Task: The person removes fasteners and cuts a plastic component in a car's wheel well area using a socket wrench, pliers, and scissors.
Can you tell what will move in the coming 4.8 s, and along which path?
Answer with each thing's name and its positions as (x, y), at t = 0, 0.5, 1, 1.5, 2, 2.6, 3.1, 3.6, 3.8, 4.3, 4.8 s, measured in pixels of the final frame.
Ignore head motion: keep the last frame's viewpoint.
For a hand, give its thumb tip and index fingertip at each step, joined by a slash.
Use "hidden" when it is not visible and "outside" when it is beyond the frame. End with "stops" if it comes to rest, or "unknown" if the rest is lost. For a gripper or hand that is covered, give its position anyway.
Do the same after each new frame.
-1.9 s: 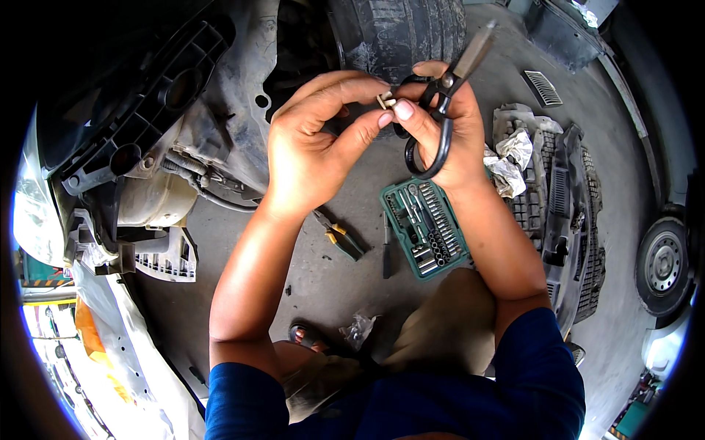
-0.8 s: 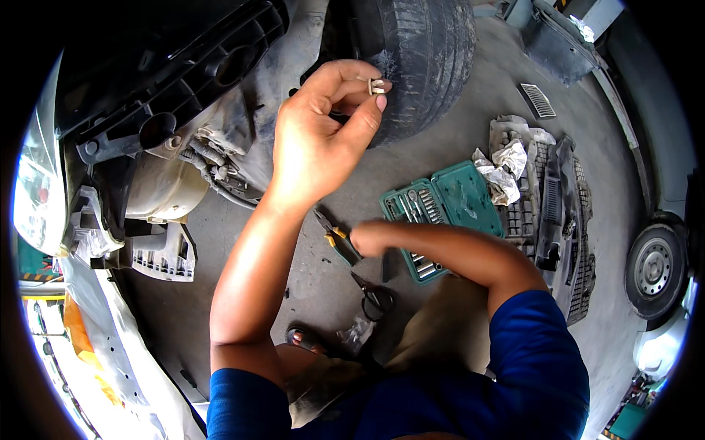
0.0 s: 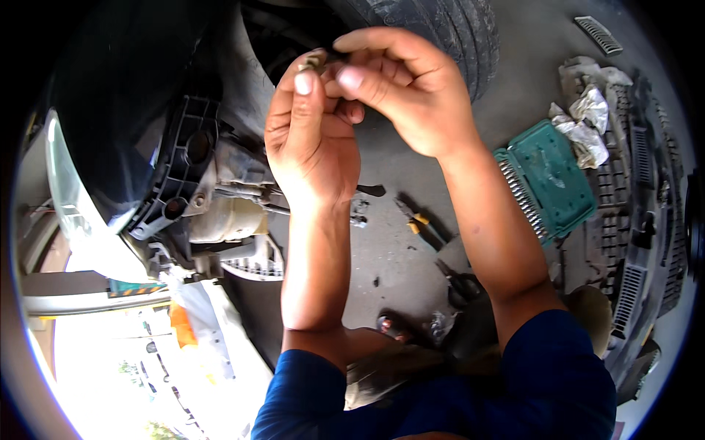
small beige fastener clip: (313, 64) (239, 65) (235, 12) (223, 18) (188, 25) (213, 25) hidden hidden hidden hidden hidden
left hand: (294, 76)/(314, 51) (207, 88)/(261, 59) (311, 130)/(274, 59) (304, 167)/(267, 86) (298, 169)/(254, 96) (302, 164)/(265, 90) (309, 146)/(277, 77) (322, 130)/(291, 67) (319, 134)/(287, 64) (328, 121)/(292, 54) (323, 107)/(265, 60)
right hand: (340, 78)/(336, 51) (254, 73)/(251, 57) (243, 8)/(240, 15) (228, 22)/(228, 25) (205, 19)/(198, 12) (235, 16)/(229, 25) (218, 30)/(222, 33) (224, 20)/(236, 21) (238, 0)/(255, 0) (227, 6)/(245, 5) (224, 7)/outside

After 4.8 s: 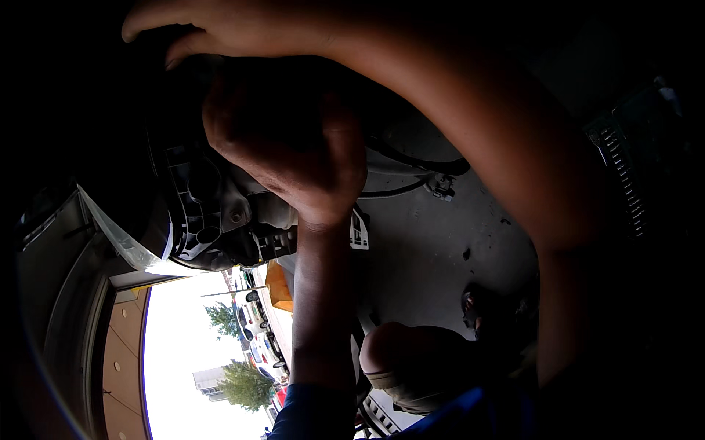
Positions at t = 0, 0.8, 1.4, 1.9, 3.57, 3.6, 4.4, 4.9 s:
small beige fastener clip: hidden (175, 80) hidden hidden hidden hidden (235, 131) (173, 63)
left hand: (343, 96)/(238, 72) (228, 102)/(200, 69) (249, 128)/(238, 110) (260, 120)/(248, 102) (252, 140)/(244, 117) (255, 136)/(247, 114) (235, 152)/(212, 115) (363, 159)/(301, 112)
right hand: (167, 46)/(175, 13) (193, 66)/(194, 59) (172, 50)/(178, 53) (168, 42)/(171, 44) (165, 65)/(191, 77) (170, 43)/(194, 64) (244, 122)/(240, 105) (180, 61)/(185, 59)

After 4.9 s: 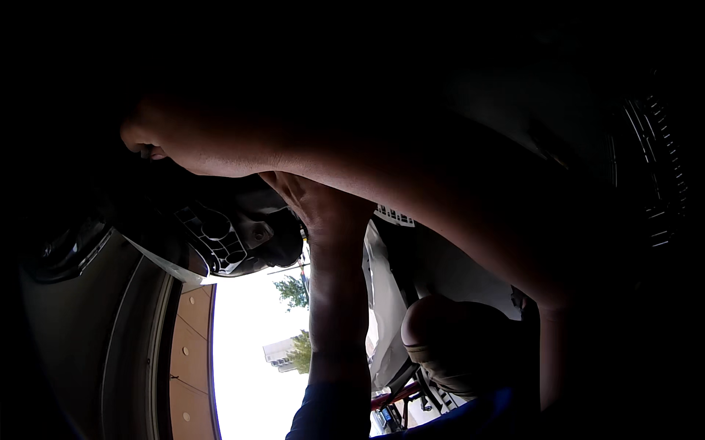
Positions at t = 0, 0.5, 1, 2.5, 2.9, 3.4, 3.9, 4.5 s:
left hand: (374, 154)/(295, 125) (347, 178)/(291, 137) (364, 152)/(285, 110) (371, 149)/(296, 104) (372, 151)/(302, 96) (368, 138)/(298, 96) (362, 150)/(296, 121) (355, 142)/(311, 126)
right hand: (150, 146)/(154, 141) (141, 146)/(137, 142) (156, 144)/(162, 143) (154, 147)/(167, 140) (163, 142)/(180, 137) (158, 129)/(172, 127) (171, 144)/(175, 134) (173, 149)/(180, 141)

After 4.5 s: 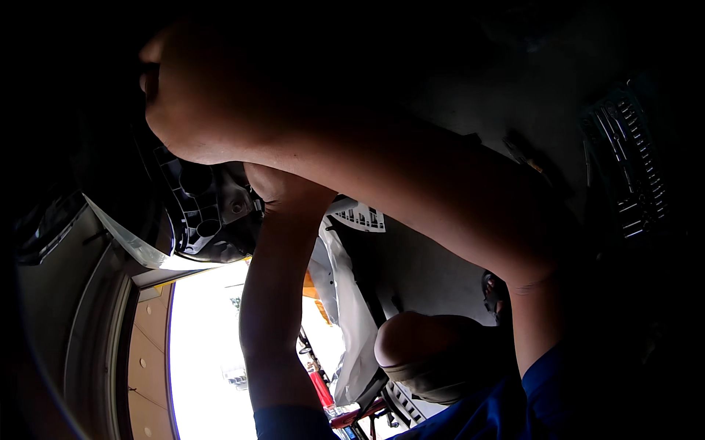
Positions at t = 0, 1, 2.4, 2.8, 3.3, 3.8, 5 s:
left hand: (344, 129)/(306, 106) (344, 140)/(290, 100) (350, 131)/(298, 93) (357, 126)/(303, 88) (345, 119)/(321, 72) (340, 115)/(320, 72) (319, 112)/(314, 89)
right hand: (171, 94)/(178, 90) (153, 80)/(158, 83) (247, 129)/(246, 126) (215, 117)/(215, 108) (152, 74)/(150, 63) (133, 88)/(102, 73) unknown

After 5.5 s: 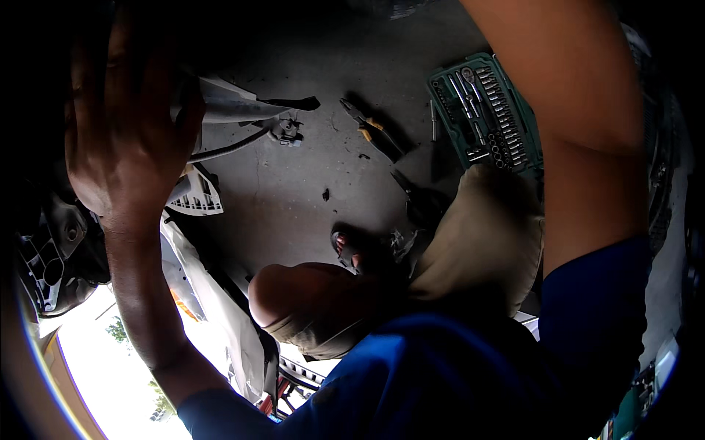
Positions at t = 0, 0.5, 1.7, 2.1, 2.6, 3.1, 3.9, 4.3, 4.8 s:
yellow and green pliers: (372, 129) (372, 129) hidden outside hidden (440, 16) (396, 177) (397, 201) (399, 201)
left hand: (176, 72)/(178, 18) (202, 61)/outside (259, 1)/outside (253, 5)/outside (255, 3)/outside (239, 36)/outside unknown

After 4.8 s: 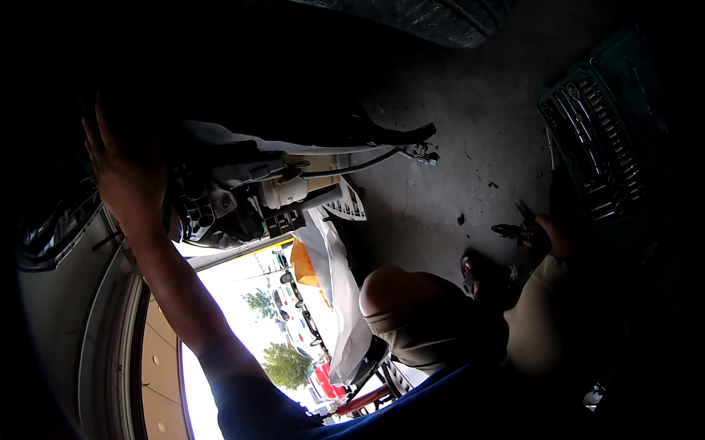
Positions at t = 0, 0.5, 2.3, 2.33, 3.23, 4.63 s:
yellow and green pliers: (524, 234) (531, 245) (556, 84) (556, 83) (528, 62) (520, 152)
left hand: (154, 111)/(101, 91) (191, 162)/(127, 141) (161, 151)/(160, 148) (163, 153)/(163, 147) (168, 134)/(175, 138) (155, 140)/(144, 124)
right hand: (543, 250)/(539, 222) (545, 288)/(565, 248) (561, 140)/(564, 130) (560, 140)/(564, 130) (534, 126)/(525, 98) (536, 214)/(548, 192)

